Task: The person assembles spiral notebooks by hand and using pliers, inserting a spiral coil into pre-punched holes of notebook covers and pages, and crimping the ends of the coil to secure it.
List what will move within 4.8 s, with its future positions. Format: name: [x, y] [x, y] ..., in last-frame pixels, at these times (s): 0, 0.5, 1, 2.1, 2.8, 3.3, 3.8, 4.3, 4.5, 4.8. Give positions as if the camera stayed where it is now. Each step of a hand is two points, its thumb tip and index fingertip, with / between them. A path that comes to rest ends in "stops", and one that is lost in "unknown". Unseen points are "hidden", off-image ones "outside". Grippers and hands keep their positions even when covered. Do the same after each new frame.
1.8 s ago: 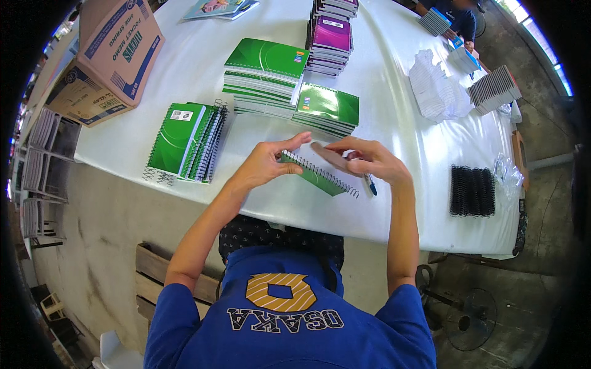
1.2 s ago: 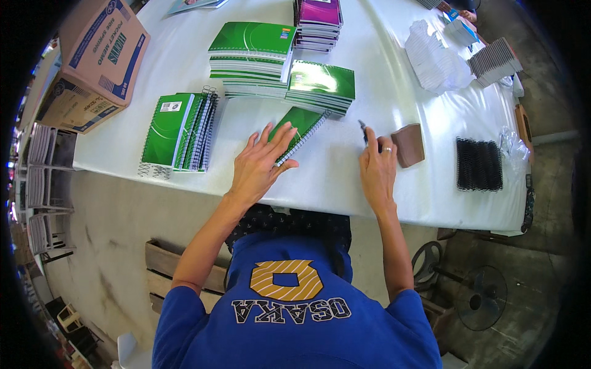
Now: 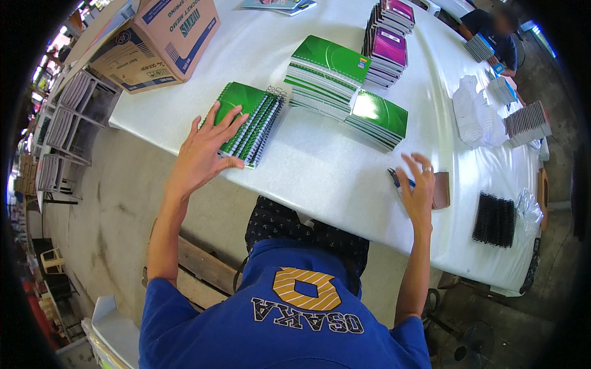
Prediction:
blue-handled pliers: [400, 182] [411, 188] stops
brown leather pad: [440, 190] [440, 190] [440, 190] [440, 190] [440, 190] [440, 190] [440, 190] [438, 190] [449, 178] [399, 194]
green notebook: [380, 113] [397, 119] [352, 183] [351, 182] [350, 181] [353, 179] [353, 180] [347, 189] [346, 190] [351, 187]
black spiral coil: hidden hidden hidden [467, 204] [447, 194] [397, 188] [395, 191] [388, 219] [374, 227] [389, 220]
left hand: [244, 168]/[246, 116] [307, 170]/[313, 119] [367, 196]/[338, 110] [366, 192]/[378, 166] [361, 188]/[372, 160] [370, 188]/[385, 164] [372, 192]/[393, 170] [356, 220]/[372, 203] [354, 213]/[384, 184] [353, 199]/[382, 154]
right hand: [403, 169]/[407, 155] [411, 127]/[416, 134] [353, 191]/[359, 180] [481, 200]/[483, 201] [433, 188]/[431, 179] [388, 190]/[392, 181] [388, 193]/[395, 183] [439, 196]/[438, 185] [440, 198]/[449, 175] [396, 203]/[381, 182]

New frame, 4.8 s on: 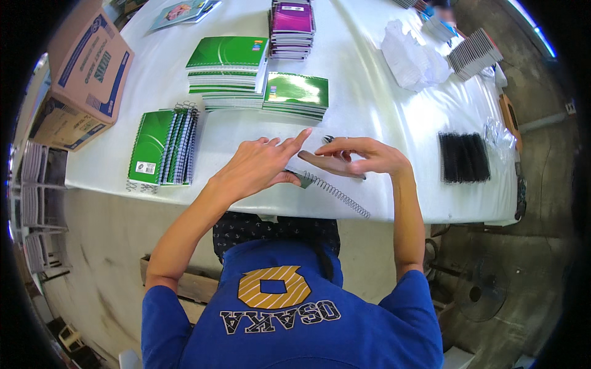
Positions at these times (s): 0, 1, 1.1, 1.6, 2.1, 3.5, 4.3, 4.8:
blue-handled pliers: [331, 140] [331, 140] [331, 140] [331, 140] [331, 140] [286, 192] [343, 151] [343, 151]
brown leather pad: [331, 165] [304, 157] [314, 159] [291, 156] [294, 149] [379, 123] stops
green notebook: [282, 173] [289, 169] [289, 168] [281, 167] [283, 170] [261, 132] [130, 134] [151, 145]
black spiral coil: [337, 193] [316, 178] [322, 171] [299, 169] [291, 167] [276, 138] hidden hidden
left hand: [293, 184]/[307, 128] [283, 176]/[295, 122] [284, 175]/[295, 119] [278, 173]/[263, 110] [275, 167]/[265, 120] [244, 164]/[268, 122] [112, 117]/[120, 98] [146, 140]/[140, 112]
right hand: [335, 174]/[317, 156] [330, 171]/[302, 151] [342, 162]/[303, 149] [311, 156]/[292, 148] [303, 156]/[294, 142] [292, 192]/[275, 178] [156, 151]/[121, 150] [326, 92]/[337, 99]

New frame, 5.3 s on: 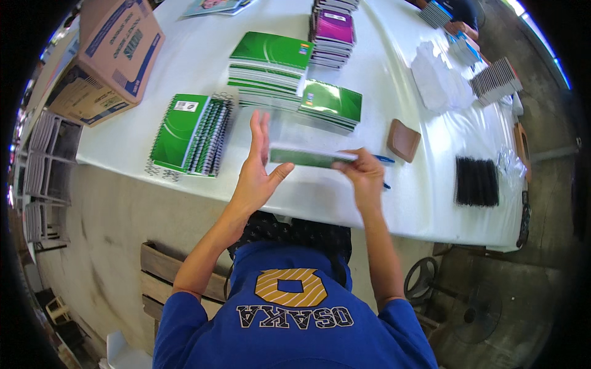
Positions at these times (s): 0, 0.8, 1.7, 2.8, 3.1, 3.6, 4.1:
brown leather pad: [403, 140] [403, 140] [403, 140] [405, 140] [356, 175] [342, 165] [338, 169]
green notebook: [311, 158] [301, 172] [301, 172] [302, 176] [308, 179] [313, 175] [313, 177]
black spiral coil: hidden [460, 180] [357, 171] [352, 201] [358, 198] [347, 184] [340, 186]
left hand: [295, 164]/[254, 113] [324, 181]/[335, 156] [327, 178]/[340, 149] [326, 201]/[335, 180] [316, 188]/[334, 140] [317, 186]/[331, 132] [314, 181]/[330, 131]
right hand: [334, 166]/[338, 155] [460, 169]/[463, 169] [349, 174]/[349, 164] [405, 149]/[409, 133] [370, 188]/[349, 166] [349, 179]/[337, 161] [357, 175]/[333, 159]

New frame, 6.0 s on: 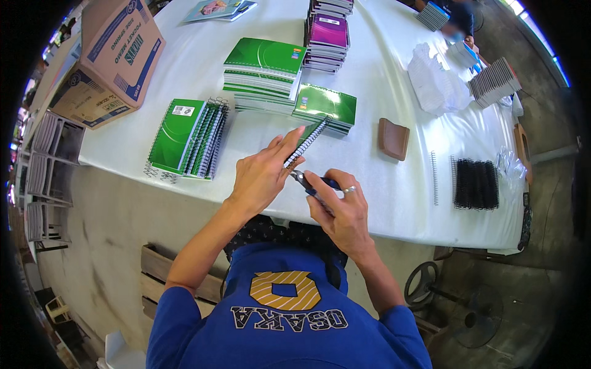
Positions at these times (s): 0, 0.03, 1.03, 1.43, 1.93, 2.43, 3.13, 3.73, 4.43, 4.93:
blue-handled pliers: [314, 186] [313, 185] [339, 168] [366, 175] stops
brown leather pad: [393, 139] [393, 139] [393, 139] [393, 139] [393, 139] [393, 139] [393, 139] [393, 138] [343, 175] [330, 164]
green notebook: [300, 146] [301, 144] [179, 124] [176, 129] stops
green notebook: [326, 103] [326, 103] [326, 103] [334, 103] [302, 164] [297, 162] [300, 161] [295, 175] [301, 174] [307, 172]
black spiral coil: [435, 177] [435, 177] [435, 177] [435, 177] [435, 177] [413, 155] [357, 165] [353, 191] [358, 190] [337, 181]
left hand: [303, 161]/[306, 128] [303, 160]/[306, 127] [194, 170]/[188, 118] [232, 162]/[229, 108] [319, 176]/[337, 137] [319, 167]/[333, 145] [323, 167]/[336, 143] [316, 196]/[329, 181] [310, 184]/[328, 129] [305, 180]/[321, 130]
right hand: [310, 200]/[309, 176] [310, 199]/[308, 175] [356, 168]/[357, 154] [356, 109]/[363, 115] [325, 175]/[330, 163] [408, 155]/[410, 147] [343, 171]/[346, 164] [386, 151]/[386, 139] [347, 183]/[324, 162] [356, 172]/[326, 153]

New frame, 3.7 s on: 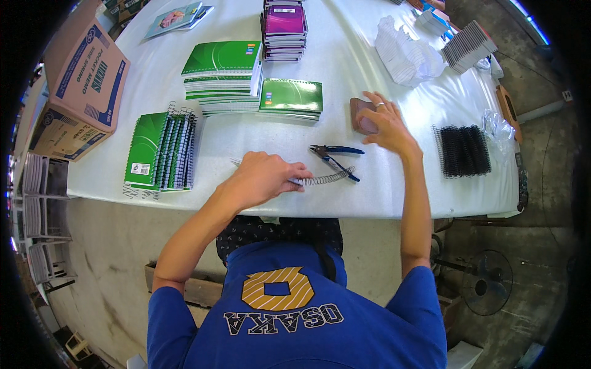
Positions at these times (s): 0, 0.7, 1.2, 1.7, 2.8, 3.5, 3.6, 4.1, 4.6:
blue-handled pliers: [333, 158] [333, 158] [333, 158] [333, 158] [333, 158] [283, 178] [282, 178] [329, 143] [329, 144]
brown leather pad: [363, 116] [312, 164] [296, 155] [295, 148] [370, 122] stops
green notebook: [268, 173] [271, 170] [276, 167] [279, 164] [278, 160] [265, 137] [264, 136] [245, 132] [122, 145]
black spiral coil: [323, 178] [325, 176] [303, 171] [292, 164] [271, 152] [266, 134] [265, 133] [220, 138] hidden
left hand: [293, 189]/[303, 171] [285, 178]/[290, 120] [279, 176]/[284, 122] [281, 170]/[254, 107] [268, 166]/[277, 145] [267, 158]/[267, 125] [265, 157]/[267, 124] [255, 164]/[244, 118] [101, 128]/[116, 105]
right hand: [359, 130]/[356, 119] [318, 171]/[293, 153] [323, 158]/[292, 144] [306, 154]/[285, 141] [347, 145]/[346, 129] [286, 185]/[281, 159] [285, 183]/[282, 161] [324, 152]/[321, 134] [148, 166]/[122, 156]

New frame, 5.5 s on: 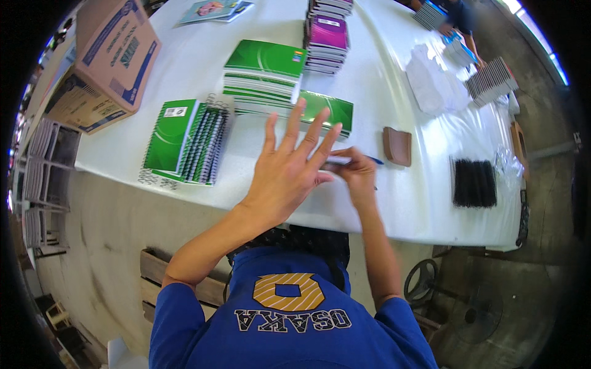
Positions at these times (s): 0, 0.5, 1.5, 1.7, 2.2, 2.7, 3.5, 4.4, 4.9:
brown leather pad: [397, 147] [397, 147] [397, 147] [397, 147] [397, 147] [399, 145] [356, 168] [341, 157] [323, 149]
green notebook: [319, 166] [300, 176] [301, 175] [300, 176] [299, 175] [302, 180] [306, 171] [312, 164] [310, 163]
black spiral coil: hidden [451, 175] [350, 176] [349, 177] [368, 177] [353, 207] [353, 178] [331, 164] [322, 162]
left hand: [320, 173]/[335, 127] [320, 182]/[341, 158] [327, 180]/[340, 152] [325, 180]/[341, 154] [326, 184]/[340, 164] [327, 204]/[348, 176] [314, 179]/[323, 137] [307, 169]/[308, 107] [307, 166]/[294, 108]
right hand: [331, 165]/[333, 155] [451, 164]/[457, 166] [349, 176]/[347, 171] [346, 185]/[347, 183] [351, 182]/[353, 173] [400, 157]/[400, 139] [365, 176]/[338, 156] [347, 164]/[322, 143] [338, 156]/[314, 140]

